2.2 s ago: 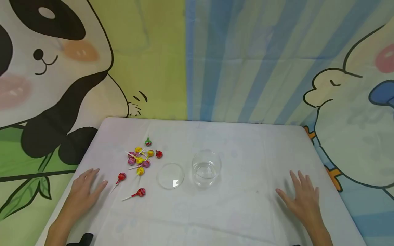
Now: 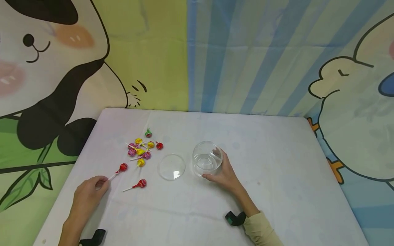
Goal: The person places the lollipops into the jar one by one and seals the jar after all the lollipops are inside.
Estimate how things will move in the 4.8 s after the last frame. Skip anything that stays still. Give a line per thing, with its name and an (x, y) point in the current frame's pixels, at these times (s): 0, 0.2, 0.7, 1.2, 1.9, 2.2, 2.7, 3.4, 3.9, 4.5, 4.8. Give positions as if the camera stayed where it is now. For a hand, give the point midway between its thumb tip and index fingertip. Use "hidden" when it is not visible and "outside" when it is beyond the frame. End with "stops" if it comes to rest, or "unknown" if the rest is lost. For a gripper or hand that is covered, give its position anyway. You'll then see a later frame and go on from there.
red lollipop: (122, 168) (124, 167) (128, 163) (146, 150) (200, 155) (200, 160) (204, 162) (202, 161) (204, 163) stops
left hand: (104, 184) (104, 180) (108, 167) (122, 152) (189, 153) (196, 156) (204, 156) (202, 154) (137, 181) (123, 191) (122, 193)

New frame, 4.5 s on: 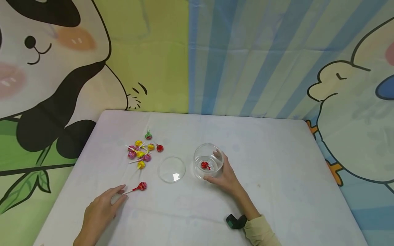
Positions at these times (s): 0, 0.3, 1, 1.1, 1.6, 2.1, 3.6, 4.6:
red lollipop: (141, 187) (141, 187) (142, 186) (142, 185) (146, 174) (184, 159) (210, 169) (208, 170)
left hand: (123, 194) (121, 196) (122, 191) (121, 188) (131, 172) (169, 156) (205, 162) (122, 165)

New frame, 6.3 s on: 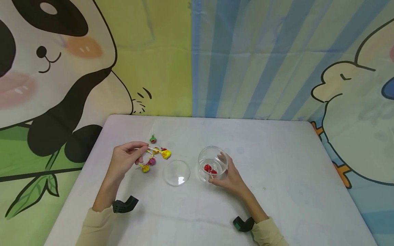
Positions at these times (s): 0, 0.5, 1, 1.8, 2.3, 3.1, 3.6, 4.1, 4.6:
yellow lollipop: (166, 154) (191, 160) (213, 165) (215, 168) stops
left hand: (145, 148) (173, 154) (203, 163) (211, 167) (212, 168) (183, 168) (131, 177) (126, 156) (131, 160)

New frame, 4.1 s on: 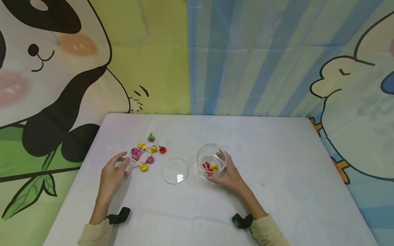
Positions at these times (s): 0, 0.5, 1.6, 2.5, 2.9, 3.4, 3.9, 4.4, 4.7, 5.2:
yellow lollipop: (143, 167) (143, 167) (163, 161) (203, 159) (211, 164) (212, 167) (212, 167) (212, 166) stops
left hand: (124, 155) (129, 159) (142, 160) (191, 152) (204, 158) (208, 160) (209, 162) (208, 162) (200, 164) (161, 183)

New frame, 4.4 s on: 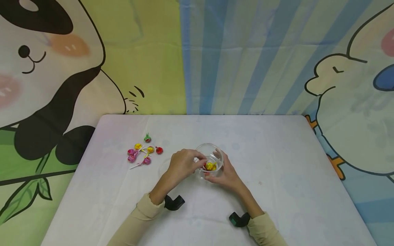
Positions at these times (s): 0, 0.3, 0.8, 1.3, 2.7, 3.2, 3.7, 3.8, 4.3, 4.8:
pink lollipop: (147, 161) (147, 161) (147, 161) (147, 161) (146, 162) (146, 164) (151, 164) (155, 164) (166, 161) (194, 157)
left hand: (205, 161) (196, 164) (157, 184) (146, 186) (130, 170) (129, 167) (137, 165) (140, 164) (151, 159) (179, 155)

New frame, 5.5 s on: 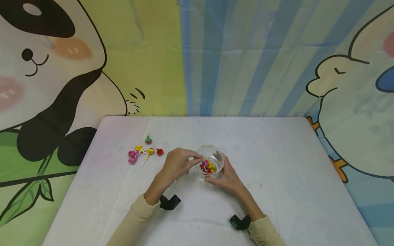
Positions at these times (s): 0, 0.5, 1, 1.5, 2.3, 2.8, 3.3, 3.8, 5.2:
pink lollipop: (132, 160) (132, 160) (132, 160) (132, 160) (132, 160) hidden hidden hidden (156, 159)
left hand: (202, 161) (206, 163) (205, 162) (166, 174) (145, 179) (140, 146) (144, 146) (137, 148) (137, 162)

